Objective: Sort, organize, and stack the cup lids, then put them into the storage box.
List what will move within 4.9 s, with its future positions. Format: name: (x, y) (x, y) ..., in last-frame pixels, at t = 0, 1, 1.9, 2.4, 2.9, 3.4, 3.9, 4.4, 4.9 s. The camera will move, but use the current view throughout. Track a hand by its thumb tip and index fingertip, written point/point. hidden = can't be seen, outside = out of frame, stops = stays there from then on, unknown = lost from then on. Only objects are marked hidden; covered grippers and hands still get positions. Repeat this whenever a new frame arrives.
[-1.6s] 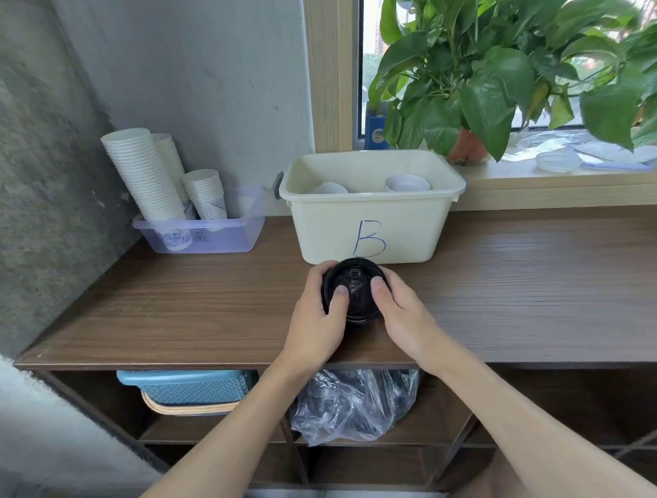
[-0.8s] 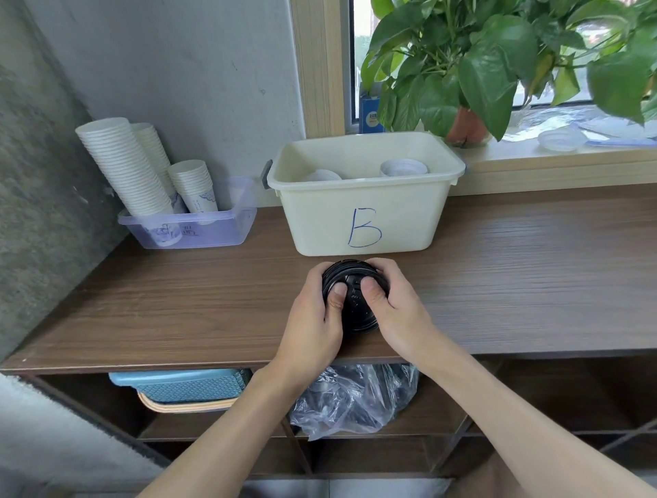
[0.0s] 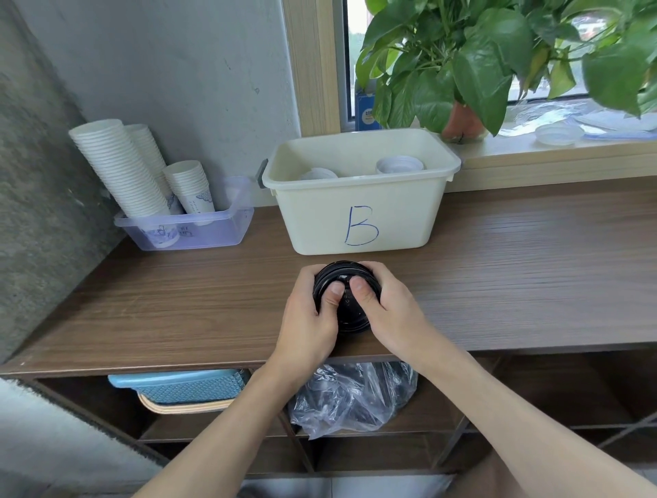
stack of black cup lids: (346, 296) (337, 286) (342, 300) (341, 290) (341, 298) (342, 299) (336, 291) (345, 298) (346, 301)
left hand: (339, 280)/(338, 273) (323, 274)/(324, 267) (332, 280)/(336, 281) (328, 273)/(331, 271) (332, 276)/(336, 274) (339, 276)/(340, 272) (323, 281)/(325, 270) (337, 281)/(334, 278) (346, 279)/(347, 272)
right hand: (350, 277)/(346, 268) (346, 279)/(343, 267) (349, 286)/(348, 280) (346, 281)/(344, 267) (346, 286)/(343, 275) (347, 284)/(346, 281) (347, 282)/(343, 268) (351, 284)/(348, 277) (352, 282)/(351, 280)

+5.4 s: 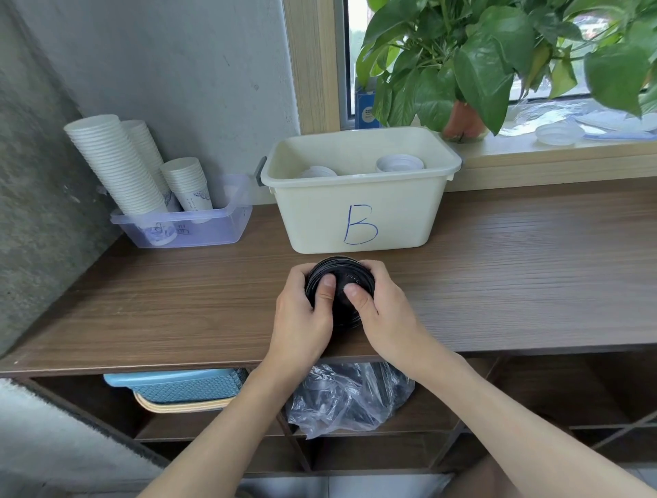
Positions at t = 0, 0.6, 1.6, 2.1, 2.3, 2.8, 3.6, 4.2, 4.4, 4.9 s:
stack of black cup lids: (339, 292) (342, 298) (355, 125) (348, 117) (345, 127) (346, 153) (338, 178) (346, 166) (348, 168) (345, 156)
left hand: (329, 276)/(327, 270) (332, 274)/(330, 281) (345, 117)/(345, 140) (344, 107)/(341, 133) (348, 112)/(349, 133) (322, 187)/(298, 190) (297, 203)/(265, 211) (334, 196)/(345, 149) (342, 199)/(350, 158) (335, 186)/(340, 149)
right hand: (346, 282)/(348, 264) (347, 282)/(349, 275) (350, 174)/(333, 64) (351, 148)/(324, 82) (348, 153)/(315, 102) (351, 180)/(326, 138) (343, 207)/(316, 164) (352, 200)/(334, 143) (352, 201)/(330, 138) (350, 188)/(324, 126)

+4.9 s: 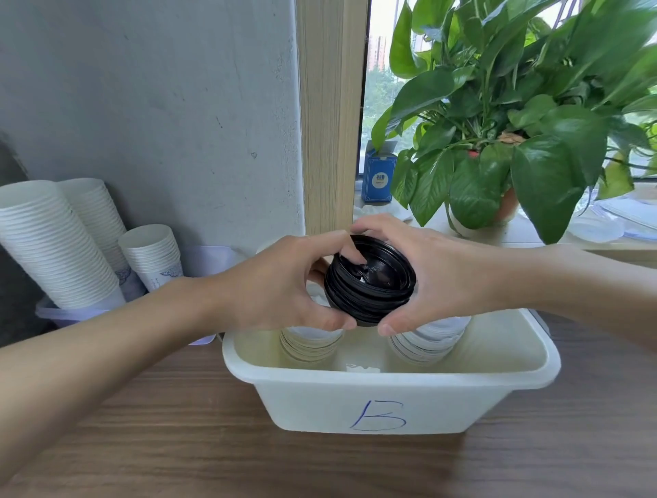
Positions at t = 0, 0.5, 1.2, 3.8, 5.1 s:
stack of black cup lids: (371, 280) (368, 287) (394, 335) (377, 361) (324, 323)
cream plastic storage box marked B: (386, 347) (386, 347) (386, 347) (386, 347) (325, 329)
left hand: (355, 322)/(363, 266) (357, 331)/(363, 270) (379, 377)/(390, 323) (334, 374)/(362, 332) (255, 347)/(237, 294)
right hand: (377, 333)/(344, 235) (373, 334)/(358, 271) (506, 340)/(472, 291) (432, 303)/(431, 238) (386, 338)/(421, 244)

